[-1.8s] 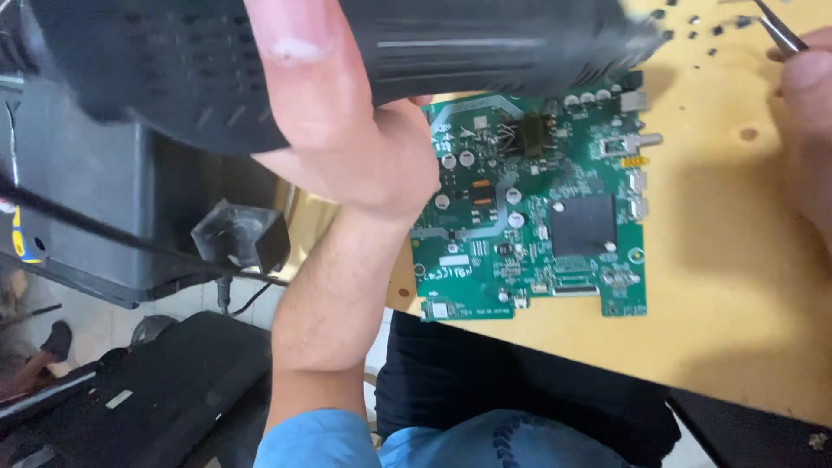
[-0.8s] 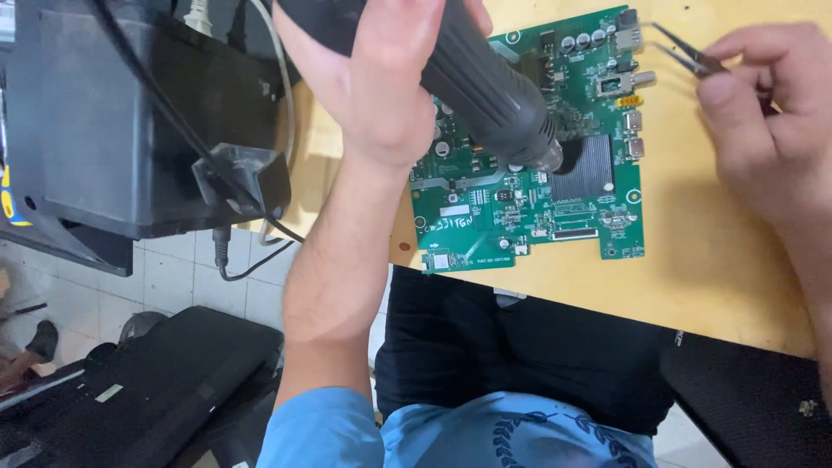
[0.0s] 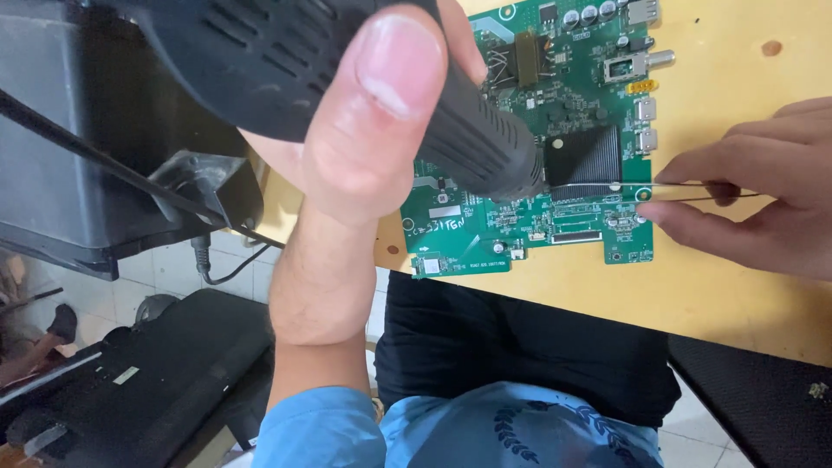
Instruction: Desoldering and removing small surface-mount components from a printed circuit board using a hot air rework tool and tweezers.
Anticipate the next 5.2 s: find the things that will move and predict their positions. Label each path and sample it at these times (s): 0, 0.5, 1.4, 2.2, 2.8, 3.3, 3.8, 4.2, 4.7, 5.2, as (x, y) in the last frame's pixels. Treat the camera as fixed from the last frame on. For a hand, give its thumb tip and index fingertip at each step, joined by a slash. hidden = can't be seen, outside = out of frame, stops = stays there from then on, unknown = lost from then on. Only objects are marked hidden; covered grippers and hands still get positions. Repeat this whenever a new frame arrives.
metal tweezers: (657, 191) (645, 189) (648, 179) (632, 196) stops
left hand: (389, 68)/(449, 83) (240, 64)/(431, 58) (432, 75)/(475, 76) (443, 89)/(479, 90) (440, 106)/(490, 94) (444, 100)/(489, 91) (438, 91)/(483, 87) (442, 92)/(487, 88) (437, 134)/(480, 67) (451, 119)/(456, 59)
right hand: (648, 218)/(668, 175) (652, 211)/(655, 172) (660, 198)/(656, 166) (634, 206)/(635, 182) (638, 205)/(643, 177) (633, 206)/(635, 188) (631, 207)/(632, 189) (629, 211)/(632, 190) (638, 205)/(646, 180) (635, 208)/(642, 185)

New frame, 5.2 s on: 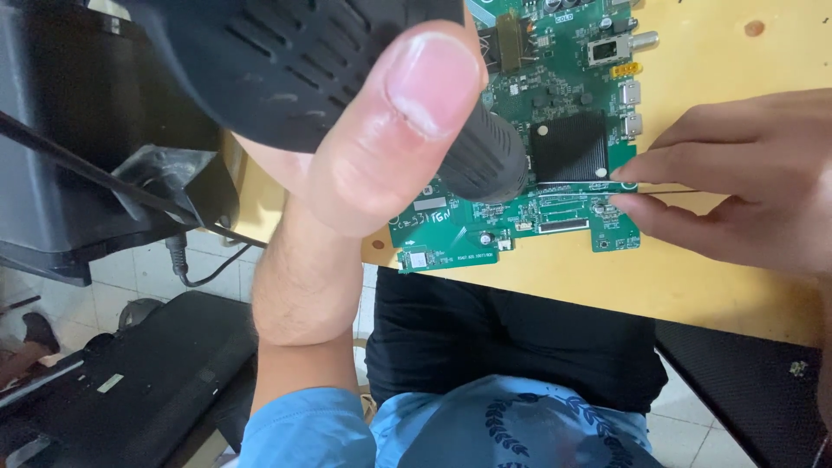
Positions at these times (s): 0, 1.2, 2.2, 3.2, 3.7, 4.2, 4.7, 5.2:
black hot air gun: (358, 78) (358, 76) (353, 93) (356, 71) (357, 63) (350, 54) (356, 43) (352, 55)
left hand: (432, 109)/(434, 46) (386, 111)/(408, 33) (428, 165)/(478, 114) (465, 87)/(442, 32) (467, 71)/(441, 44) (454, 85)/(438, 2) (449, 75)/(443, 8) (453, 94)/(445, 21)
right hand: (620, 197)/(627, 174) (615, 198)/(621, 175) (615, 198)/(631, 183) (622, 191)/(636, 189) (624, 187)/(641, 180) (624, 183)/(644, 176) (622, 187)/(641, 177) (619, 189)/(638, 180)

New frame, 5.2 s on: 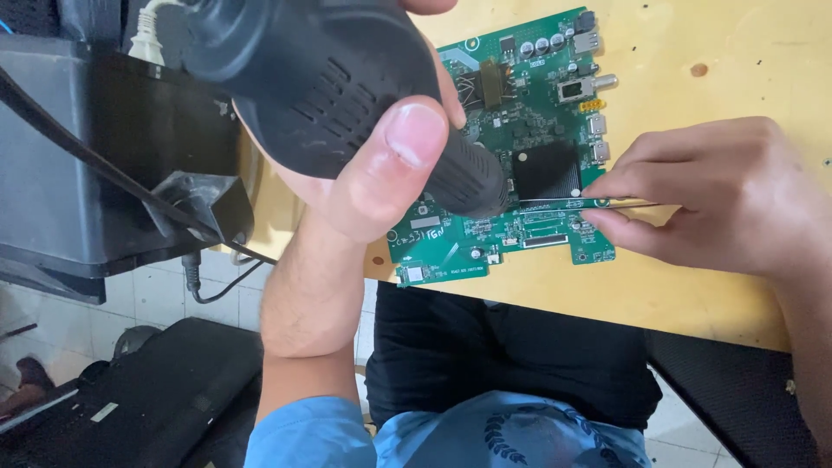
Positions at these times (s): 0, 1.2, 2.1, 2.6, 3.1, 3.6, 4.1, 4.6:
black hot air gun: (360, 104) (352, 105) (347, 104) (346, 104) (344, 105) stops
left hand: (434, 132)/(430, 78) (421, 137)/(415, 83) (413, 135)/(428, 106) (404, 135)/(427, 105) (397, 137)/(421, 99) (398, 137)/(421, 104) (381, 129)/(432, 109) (388, 134)/(424, 102)

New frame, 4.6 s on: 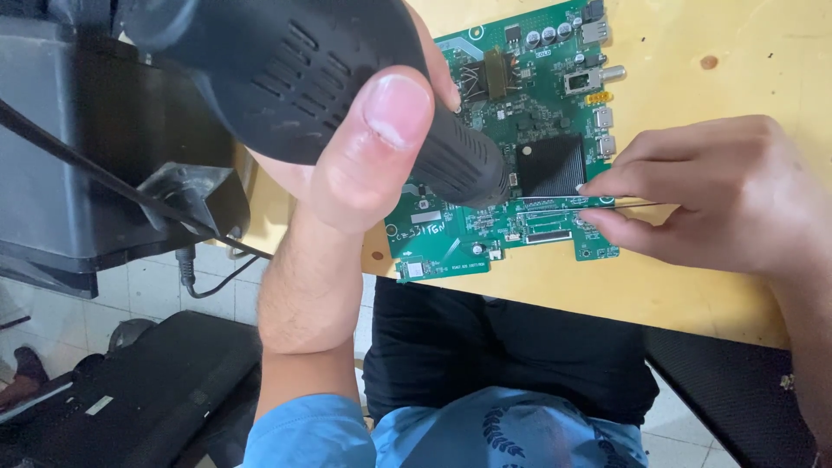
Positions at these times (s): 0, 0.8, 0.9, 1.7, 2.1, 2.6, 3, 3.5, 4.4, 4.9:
left hand: (390, 121)/(427, 89) (385, 115)/(432, 96) (380, 124)/(426, 89) (394, 117)/(430, 90) (378, 113)/(427, 87) (370, 110)/(425, 89) (381, 116)/(428, 86) (389, 112)/(440, 95) (365, 104)/(426, 89) (382, 115)/(419, 81)

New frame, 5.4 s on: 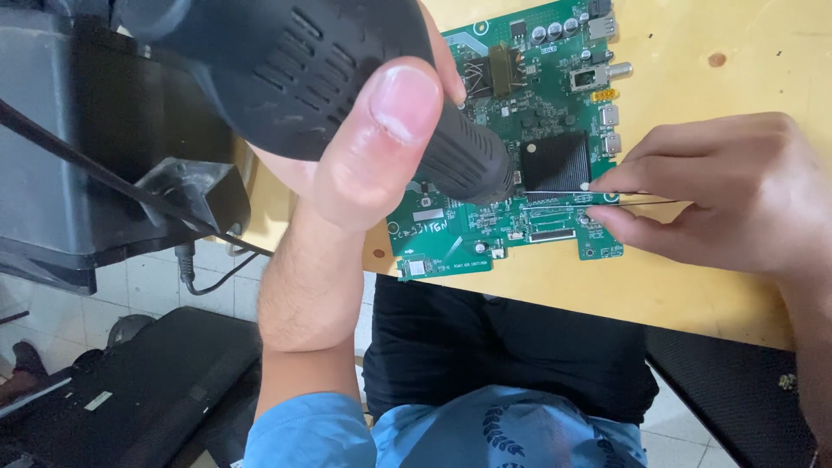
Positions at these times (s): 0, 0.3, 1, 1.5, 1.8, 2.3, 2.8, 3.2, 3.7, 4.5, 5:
black hot air gun: (342, 88) (343, 89) (341, 89) (336, 86) (326, 81) (320, 77) (317, 78) (317, 79) (326, 79) (337, 83) (325, 79)
left hand: (408, 108)/(429, 83) (352, 98)/(415, 80) (370, 100)/(428, 84) (378, 104)/(433, 96) (385, 105)/(436, 103) (361, 90)/(421, 92) (363, 88)/(418, 96) (356, 105)/(404, 82) (377, 100)/(434, 103) (322, 90)/(408, 73) (376, 99)/(424, 96)

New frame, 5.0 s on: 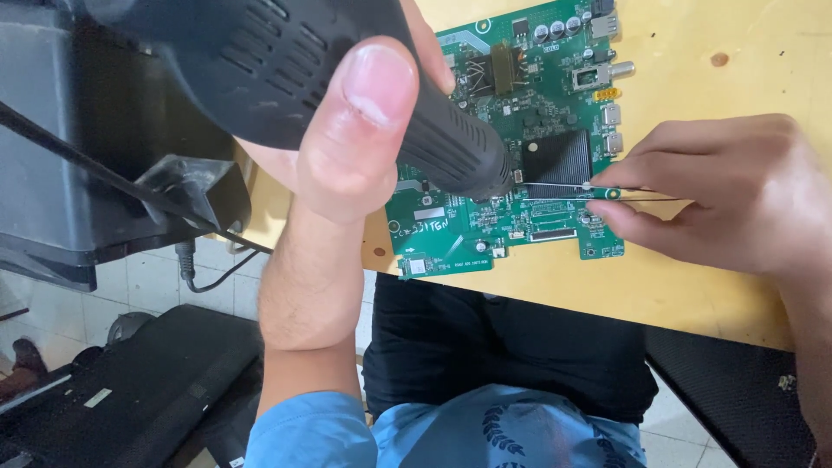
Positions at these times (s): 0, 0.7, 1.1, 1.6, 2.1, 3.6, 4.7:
black hot air gun: (328, 78) (313, 73) (306, 69) (295, 58) (281, 49) (318, 69) (315, 65)
metal tweezers: (602, 192) (600, 189) (600, 188) (602, 189) (733, 16) (600, 193) (612, 177)
tiny black surface-mount chip: hidden (510, 183) (510, 182) (510, 186) outside hidden hidden
left hand: (379, 98)/(427, 96) (351, 85)/(410, 83) (339, 68)/(409, 72) (299, 48)/(385, 48) (247, 8)/(380, 30) (269, 27)/(344, 4) outside/(369, 22)
right hand: (597, 197)/(603, 192) (596, 191)/(601, 193) (599, 188)/(603, 193) (598, 191)/(607, 197) (748, 20)/(735, 34) (602, 207)/(602, 200) (609, 190)/(613, 185)

